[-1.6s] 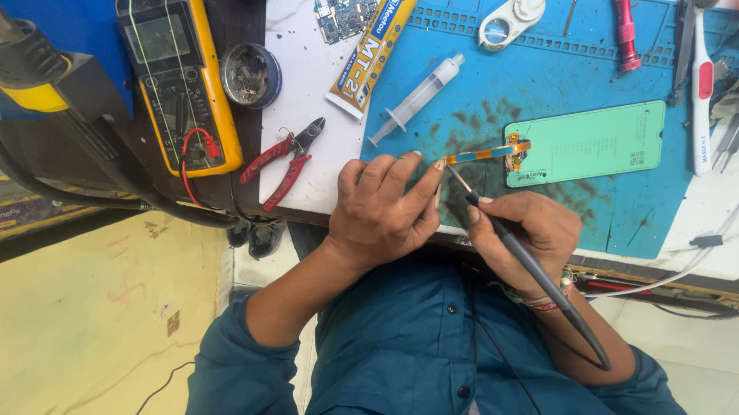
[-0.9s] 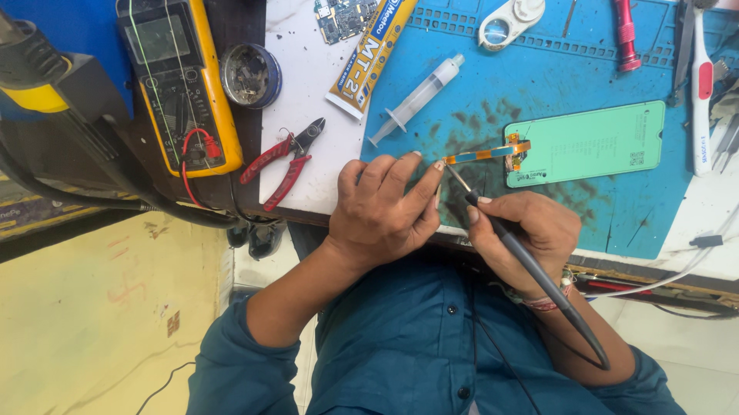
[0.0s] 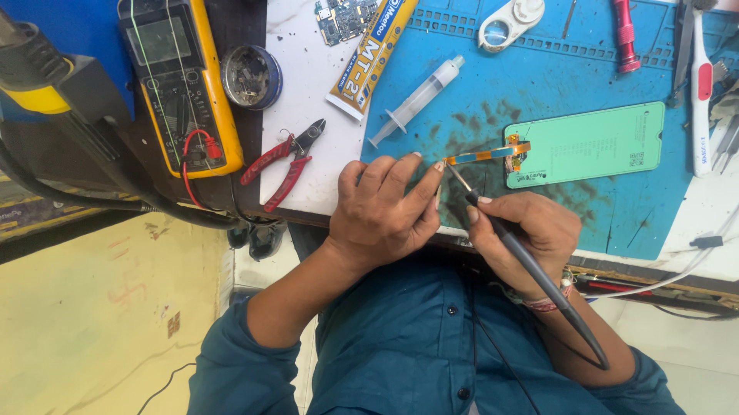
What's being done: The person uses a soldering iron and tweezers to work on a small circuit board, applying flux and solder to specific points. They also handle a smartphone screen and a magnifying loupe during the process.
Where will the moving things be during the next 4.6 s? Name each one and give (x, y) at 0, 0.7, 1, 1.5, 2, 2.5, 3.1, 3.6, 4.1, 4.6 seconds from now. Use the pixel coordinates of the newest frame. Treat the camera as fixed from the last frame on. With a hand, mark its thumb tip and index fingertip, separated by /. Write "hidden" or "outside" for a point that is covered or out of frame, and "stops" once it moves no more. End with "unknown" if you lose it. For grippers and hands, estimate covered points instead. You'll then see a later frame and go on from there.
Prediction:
grey soldering iron: (513, 242) (511, 243) (511, 243) (511, 243) (512, 242) (510, 240) (526, 233) (619, 257) (616, 282) (613, 264)
phone screen with green backing and flex cable: (584, 144) (584, 144) (584, 145) (584, 144) (584, 143) (582, 143) (586, 142) (591, 153) (585, 163) (451, 170)
left hand: (433, 198)/(438, 165) (432, 198)/(437, 164) (432, 197)/(438, 164) (433, 198)/(437, 164) (432, 197)/(438, 164) (432, 197)/(436, 163) (431, 197)/(437, 163) (556, 172)/(550, 127) (563, 200)/(550, 161) (478, 215)/(493, 195)
right hand: (474, 209)/(485, 201) (474, 208)/(485, 201) (475, 208)/(484, 200) (474, 208)/(485, 200) (473, 207)/(483, 199) (471, 205)/(482, 197) (490, 204)/(507, 185) (596, 244)/(637, 216) (608, 254)/(642, 232) (597, 236)/(636, 212)

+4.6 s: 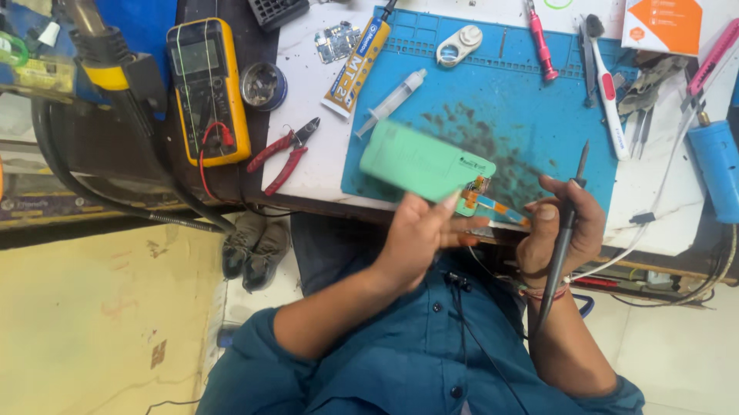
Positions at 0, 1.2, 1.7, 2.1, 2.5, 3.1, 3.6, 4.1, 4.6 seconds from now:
grey soldering iron: (566, 228) (554, 219) (553, 220) (552, 219) (555, 220) (546, 220) (523, 211) (512, 212) (509, 210)
phone screen with green backing and flex cable: (427, 167) (392, 137) (397, 135) (361, 140) (360, 135) (357, 142) stops
right hand: (548, 207)/(574, 184) (535, 206)/(557, 185) (535, 207)/(556, 186) (534, 207)/(555, 185) (535, 207)/(557, 188) (532, 214)/(538, 185) (493, 185)/(500, 176) (481, 184)/(489, 181) (479, 185)/(487, 179)

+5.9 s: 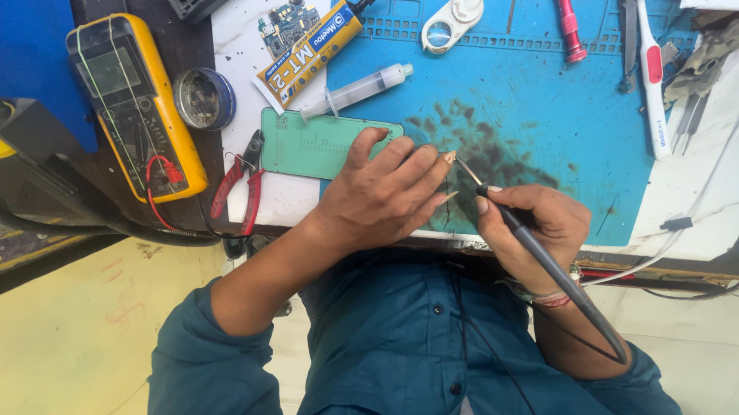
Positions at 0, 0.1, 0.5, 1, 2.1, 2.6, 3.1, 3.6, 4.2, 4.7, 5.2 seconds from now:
grey soldering iron: (521, 233) (521, 233) (521, 233) (521, 232) (521, 230) (521, 230) (520, 230) (545, 230) (477, 165) hidden hidden
left hand: (441, 194)/(447, 151) (442, 193)/(448, 151) (442, 193)/(448, 151) (442, 193)/(448, 151) (442, 191)/(447, 150) (442, 191)/(447, 150) (442, 192)/(448, 150) (438, 192)/(444, 149) (447, 194)/(442, 157) (444, 193)/(440, 160) (443, 197)/(439, 164)
right hand: (483, 198)/(494, 193) (484, 197)/(495, 192) (483, 196)/(495, 191) (482, 196)/(494, 190) (482, 195)/(492, 189) (483, 195)/(492, 187) (482, 194)/(493, 188) (507, 185)/(519, 179) (398, 135)/(432, 124) unknown

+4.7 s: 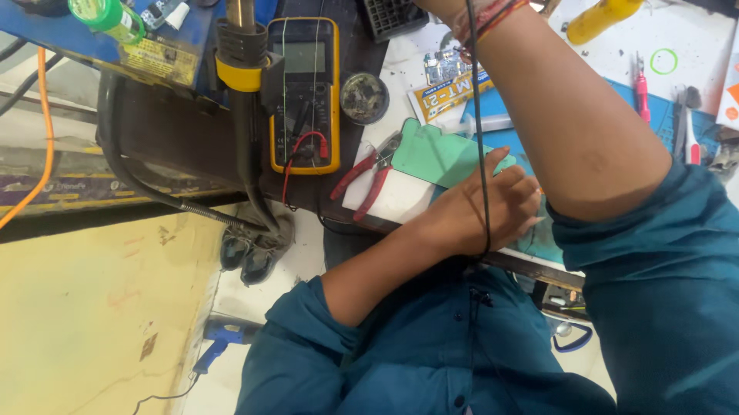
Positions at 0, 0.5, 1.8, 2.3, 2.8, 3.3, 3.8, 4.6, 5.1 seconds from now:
phone screen with green backing and flex cable: (445, 158) (450, 162) (456, 168) (457, 168) (456, 169) (455, 169) (466, 170) (460, 192) (529, 201)
white magnifying loupe: (584, 101) (584, 101) (567, 214) (573, 213) (576, 211) (584, 210) (628, 180) (663, 208) (663, 208)
left hand: (531, 224)/(533, 198) (533, 226)/(535, 200) (526, 229)/(533, 204) (525, 229)/(533, 203) (524, 229)/(532, 202) (523, 228)/(535, 201) (484, 200)/(492, 180) (404, 217)/(404, 212) (386, 213)/(386, 201)

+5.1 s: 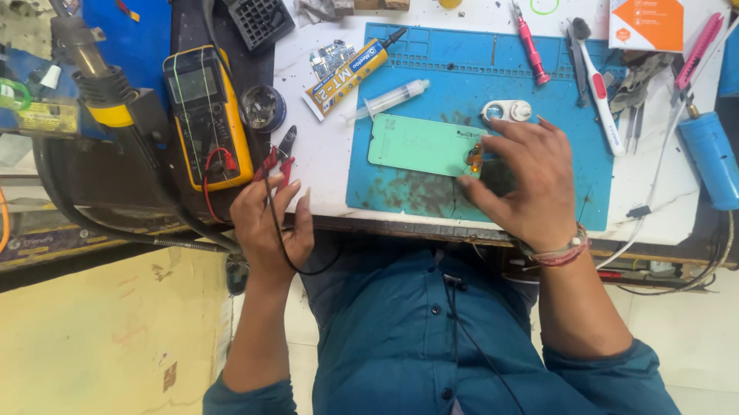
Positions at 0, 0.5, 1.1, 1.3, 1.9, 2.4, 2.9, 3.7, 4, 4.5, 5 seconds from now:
phone screen with green backing and flex cable: (426, 146) (422, 145) (533, 130) (544, 128) (540, 121) (544, 116) (477, 154) hidden hidden hidden hidden
left hand: (303, 198)/(295, 185) (322, 226)/(307, 216) (364, 247)/(359, 244) (336, 237)/(328, 233) (322, 231)/(311, 226) (321, 230)/(310, 226) (359, 252)/(348, 231) (264, 237)/(265, 233) (274, 184)/(274, 182) (272, 188)/(274, 185) (269, 202)/(272, 197)
right hand: (469, 180)/(489, 140) (437, 182)/(446, 128) (589, 151)/(507, 142) (603, 146)/(521, 141) (594, 134)/(518, 131) (597, 128)/(520, 129) (509, 202)/(478, 170) (489, 196)/(505, 180) (475, 197)/(492, 181) (474, 194)/(491, 176) (477, 192)/(493, 175)

